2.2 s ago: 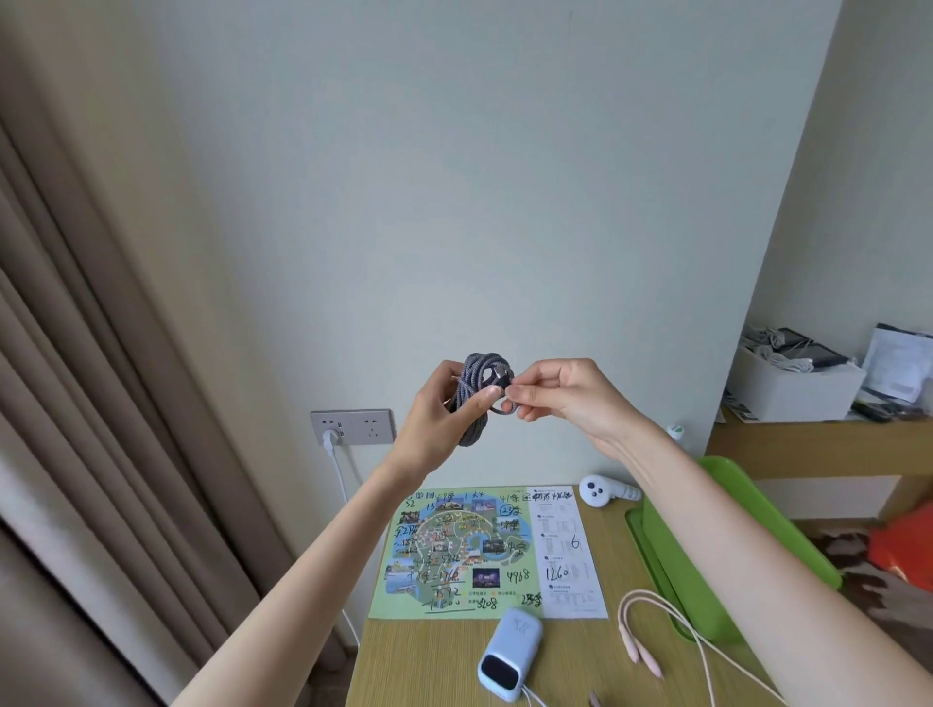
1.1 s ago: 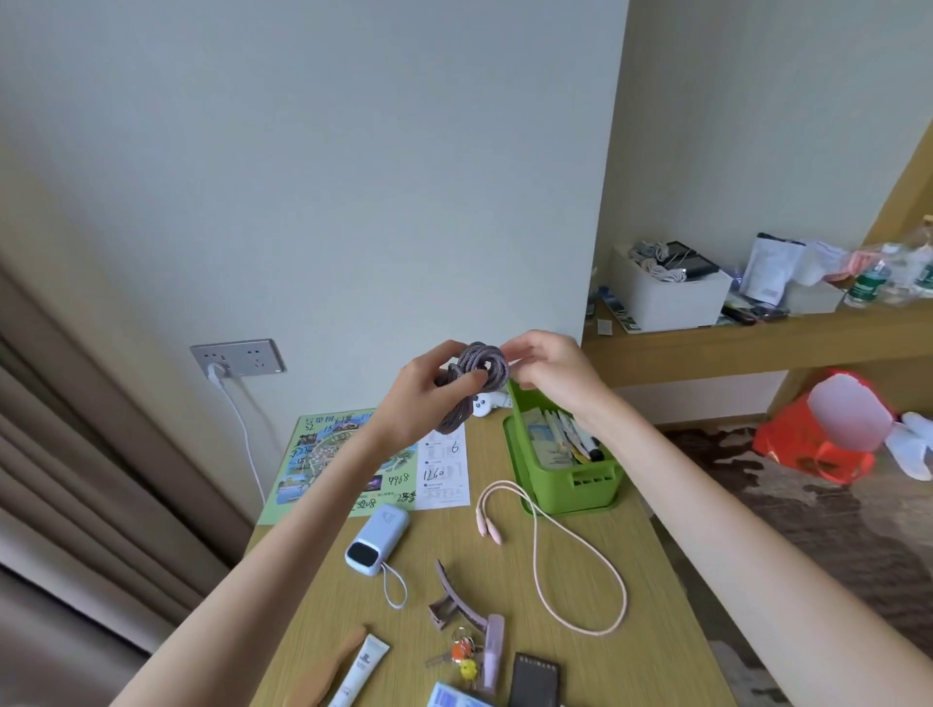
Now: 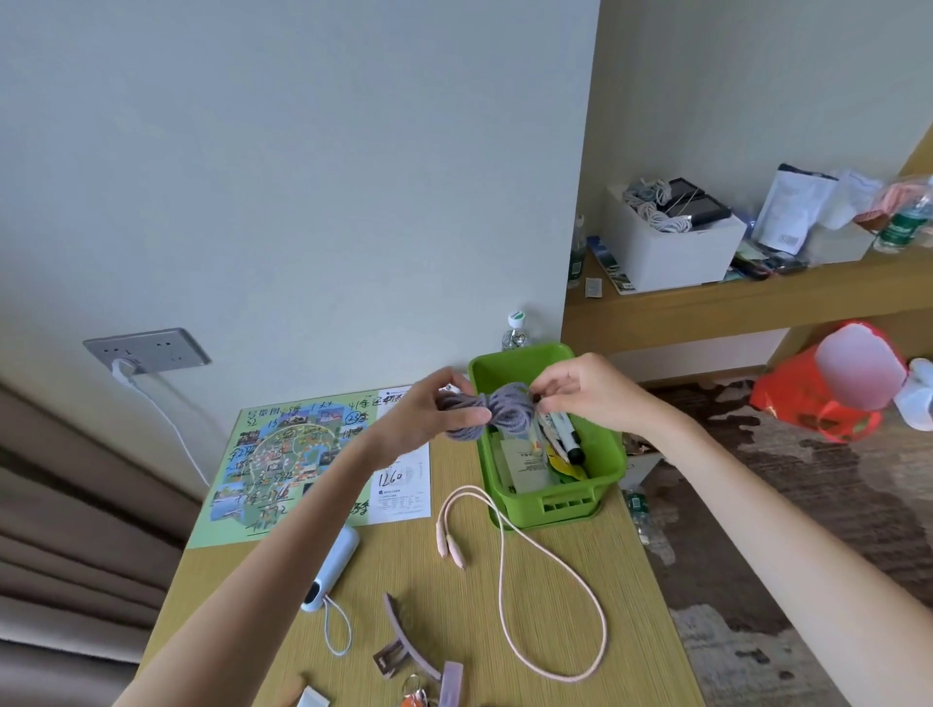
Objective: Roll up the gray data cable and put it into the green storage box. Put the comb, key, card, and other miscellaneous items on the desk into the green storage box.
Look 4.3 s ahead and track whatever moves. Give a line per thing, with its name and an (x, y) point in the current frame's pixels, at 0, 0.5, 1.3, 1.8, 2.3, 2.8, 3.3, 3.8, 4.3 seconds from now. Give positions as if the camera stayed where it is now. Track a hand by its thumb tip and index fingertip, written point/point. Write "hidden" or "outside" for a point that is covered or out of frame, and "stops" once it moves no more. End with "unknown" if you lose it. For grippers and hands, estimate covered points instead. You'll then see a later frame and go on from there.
gray data cable: (487, 410) (528, 373) (524, 400) stops
mauve hair claw clip: (401, 644) (401, 644) (401, 644) (401, 644) (413, 651) (357, 605) (341, 690) (418, 664) (414, 627)
keys with orange and yellow charms: (414, 692) (414, 692) (414, 692) (414, 692) (414, 692) (414, 692) (414, 692) outside (419, 682)
small lilac tube: (450, 685) (450, 685) (450, 685) (450, 685) (450, 685) outside (479, 690) (489, 687) (504, 553)
dark card holder: outside outside outside outside outside outside outside outside (493, 598)
left hand: (484, 417)/(470, 405) (521, 375)/(515, 357) (453, 403)/(448, 400) (369, 622)/(392, 587) (408, 642)/(413, 625) (338, 630)/(341, 616) (357, 682)/(347, 702) (431, 692)/(402, 674) (412, 644)/(405, 651)
right hand: (537, 408)/(526, 394) (538, 377)/(537, 366) (513, 398)/(500, 383) (441, 590)/(429, 592) (465, 688)/(449, 685) (460, 705)/outside outside/(471, 695) outside/(489, 692) (478, 625)/(501, 558)

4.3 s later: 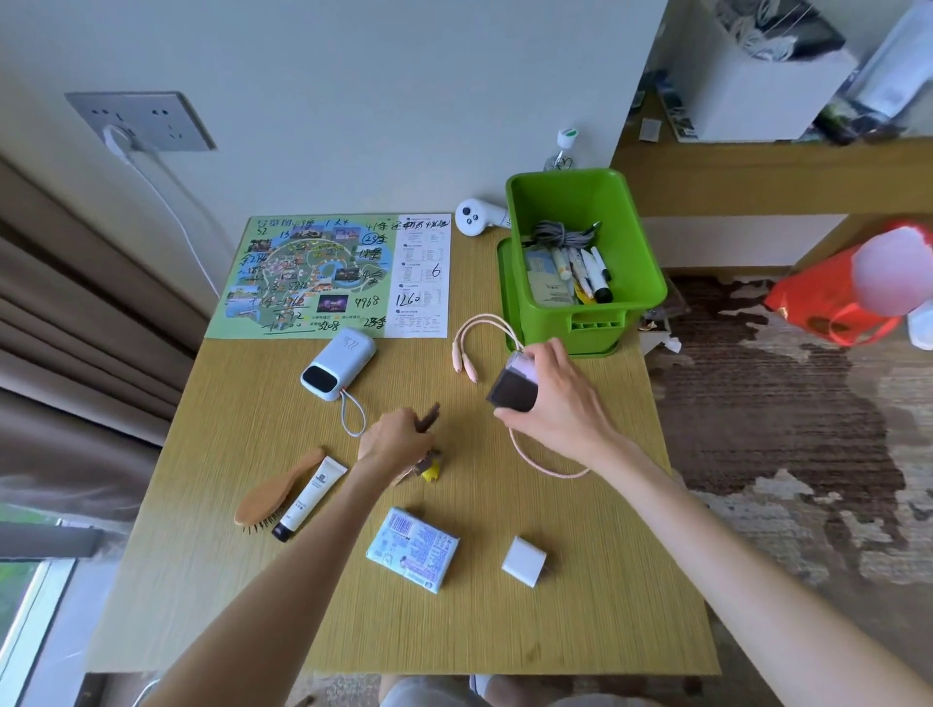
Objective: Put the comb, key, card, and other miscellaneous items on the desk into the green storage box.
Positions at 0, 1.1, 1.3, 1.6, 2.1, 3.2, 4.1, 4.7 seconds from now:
mauve hair claw clip: (426, 421) (489, 204) (549, 195) (571, 235) (586, 231) (581, 247) stops
keys with orange and yellow charms: (426, 466) (507, 246) (545, 240) hidden hidden (547, 272) stops
small lilac tube: (522, 366) (560, 288) (597, 252) (584, 272) hidden hidden hidden hidden
dark card holder: (513, 391) (553, 299) stops
wooden hairbrush: (273, 493) (273, 493) (273, 493) (273, 493) (273, 493) (273, 493) (260, 522) (320, 474)
white tube with black cap: (311, 497) hidden hidden hidden hidden hidden (322, 481) (333, 506)
left hand: (424, 434)/(417, 438) (502, 202)/(499, 204) (556, 190)/(548, 194) (562, 225)/(555, 226) (605, 233)/(587, 246) (382, 358)/(397, 352) (340, 490)/(313, 452) (337, 486)/(323, 477)
right hand: (495, 413)/(524, 360) (555, 273)/(560, 266) (593, 232)/(597, 225) (590, 259)/(596, 236) (636, 254)/(644, 226) (505, 326)/(484, 308) (459, 404)/(430, 380) (395, 597)/(392, 490)

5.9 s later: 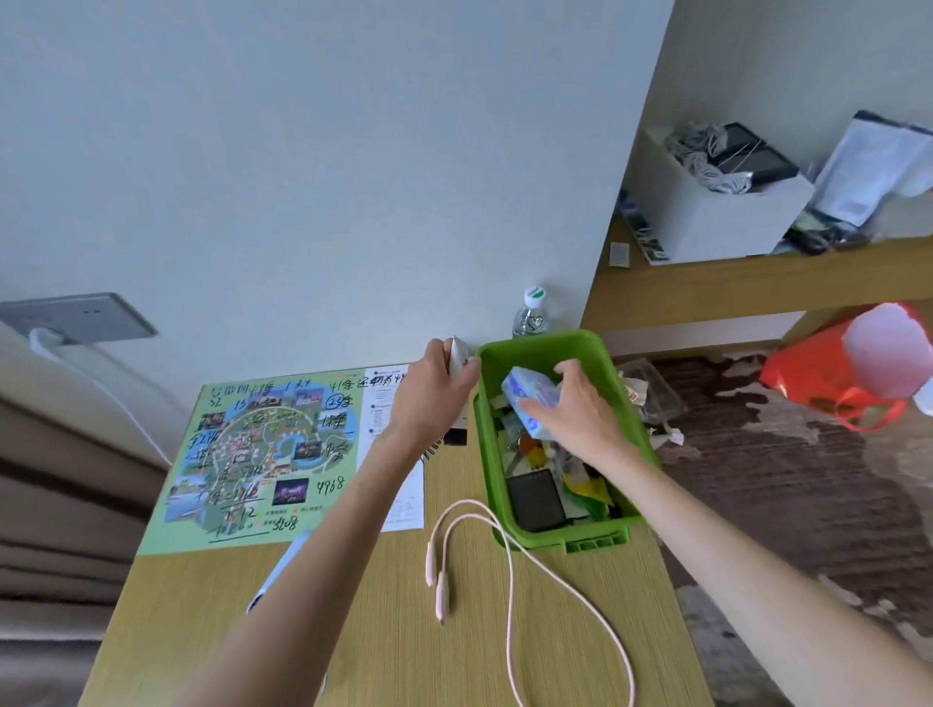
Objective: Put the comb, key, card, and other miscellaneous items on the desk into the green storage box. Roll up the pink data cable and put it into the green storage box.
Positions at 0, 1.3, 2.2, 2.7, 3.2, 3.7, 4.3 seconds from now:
pink data cable: (525, 583) (525, 583) (533, 633) (516, 680) (505, 697) outside outside
wooden hairbrush: (436, 434) (564, 484) (556, 530) stops
white tube with black cap: (458, 386) (572, 477) (572, 477) (572, 477) (572, 477) (572, 477) hidden
blue tissue pack: (531, 398) (523, 432) stops
white charger plug: outside outside outside outside outside (491, 702) (522, 653)
left hand: (473, 359)/(453, 372) (551, 425)/(546, 404) (432, 650)/(429, 628) (395, 692)/(382, 654) (384, 687)/(388, 687) (414, 660)/(422, 658) (432, 665)/(383, 653)
right hand: (522, 402)/(557, 372) (635, 450)/(645, 409) outside outside outside outside outside/(514, 677)

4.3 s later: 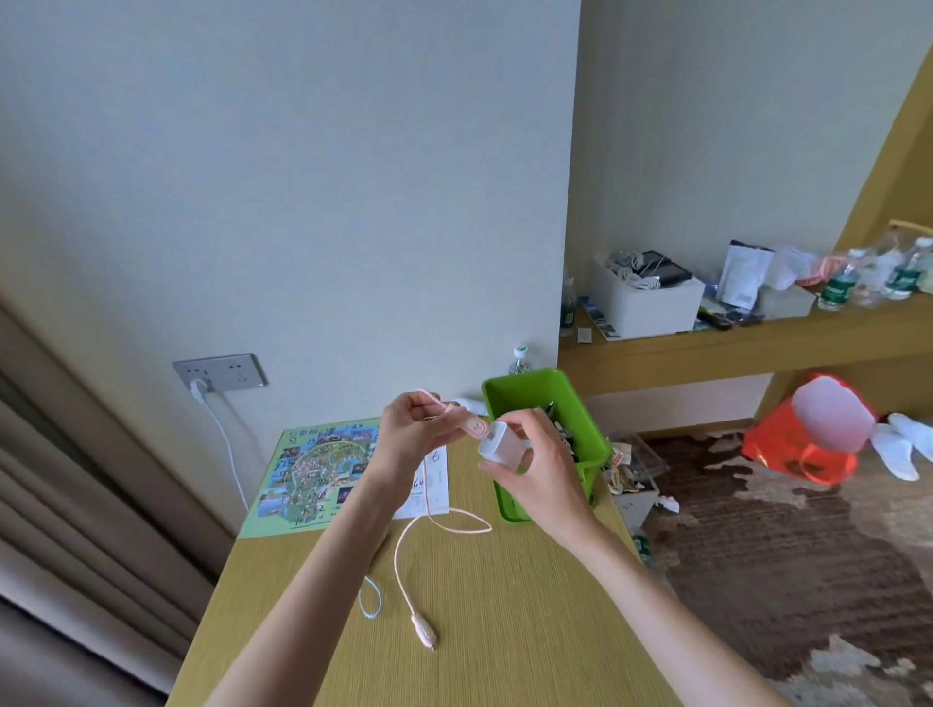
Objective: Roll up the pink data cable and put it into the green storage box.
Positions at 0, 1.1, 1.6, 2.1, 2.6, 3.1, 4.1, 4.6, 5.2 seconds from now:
pink data cable: (432, 522) (451, 491) (469, 498) (468, 489) (515, 435) (498, 434) (399, 417) (317, 380) (4, 130)
white charger plug: (503, 445) (509, 415) (512, 410) (440, 425) (372, 370) (415, 386) (316, 438) (276, 426) (25, 231)
left hand: (464, 412)/(446, 407) (473, 386)/(448, 373) (489, 386)/(483, 400) (475, 366)/(481, 391) (391, 300)/(405, 323) (456, 335)/(457, 354) (345, 397)/(353, 409) (319, 351)/(343, 388) (65, 127)/(90, 172)
right hand: (481, 462)/(497, 429) (492, 434)/(511, 405) (491, 428)/(518, 402) (510, 409)/(508, 374) (498, 379)/(488, 400) (452, 360)/(456, 392) (437, 416)/(431, 426) (342, 338)/(353, 345) (260, 177)/(258, 215)

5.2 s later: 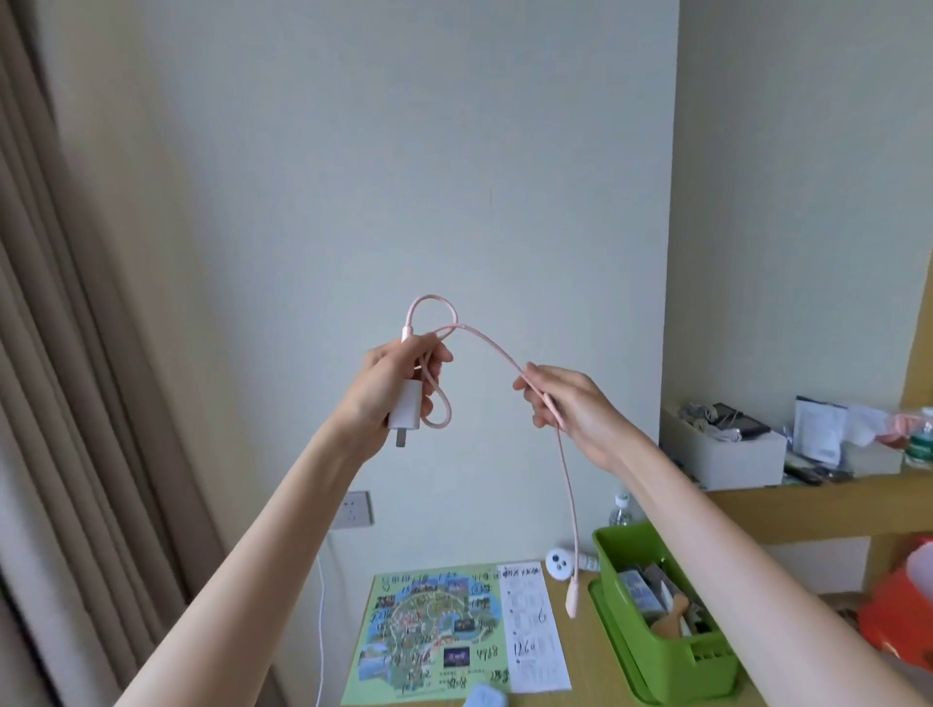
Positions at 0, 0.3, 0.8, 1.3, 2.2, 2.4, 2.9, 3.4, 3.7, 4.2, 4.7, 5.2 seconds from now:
pink data cable: (474, 357) (458, 322) (444, 322) (370, 324) (464, 381) (453, 372) (449, 395) (453, 412) (469, 400) (425, 384) (460, 420) (431, 373)
white charger plug: (405, 405) (405, 375) (414, 369) (351, 351) (425, 424) (409, 414) (412, 431) (398, 445) (407, 433) (388, 422) (398, 448) (408, 459)
left hand: (441, 341)/(448, 368) (439, 304)/(458, 319) (445, 299)/(443, 323) (343, 289)/(354, 304) (481, 383)/(470, 398) (461, 381)/(450, 387) (460, 394)/(455, 400) (460, 425)/(458, 431) (478, 408)/(487, 410) (432, 381)/(414, 366) (465, 440)/(469, 427) (438, 372)/(425, 359)
right hand: (524, 365)/(517, 390) (487, 304)/(493, 337) (442, 310)/(459, 349) (456, 367)/(468, 388) (457, 344)/(476, 350) (488, 352)/(491, 366) (452, 367)/(467, 365) (476, 345)/(476, 353) (466, 384)/(468, 402) (457, 417)/(444, 424) (457, 383)/(472, 380) (463, 412)/(448, 420)

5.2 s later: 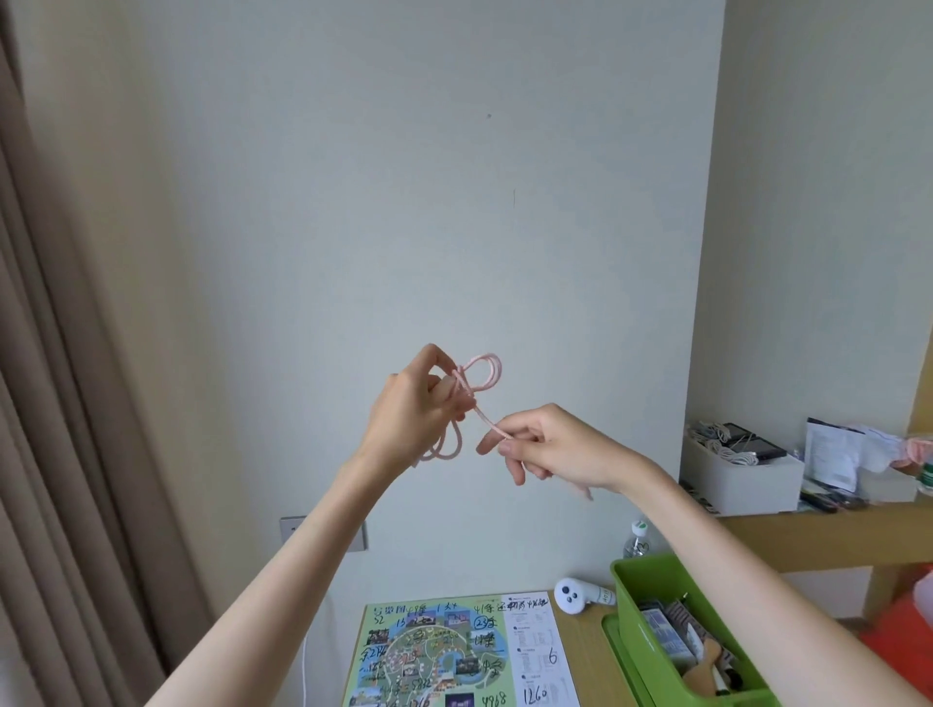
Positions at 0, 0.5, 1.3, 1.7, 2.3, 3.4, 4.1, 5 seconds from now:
pink data cable: (461, 396) (528, 491) (643, 552) (695, 570) (712, 565) (671, 558) (691, 585) (700, 588)
white charger plug: (435, 503) (447, 517) (561, 577) (600, 588) (653, 601) hidden hidden hidden
left hand: (469, 396)/(454, 379) (533, 516)/(532, 491) (653, 581)/(649, 550) (697, 593)/(689, 562) (725, 592)/(710, 567) (679, 562)/(650, 556) (699, 579)/(695, 553) (693, 573)/(681, 585)
right hand: (499, 445)/(481, 454) (534, 420)/(534, 416) (631, 493)/(626, 495) (692, 518)/(683, 524) (707, 524)/(698, 525) (669, 521)/(662, 526) (705, 579)/(698, 588) (713, 596)/(709, 585)

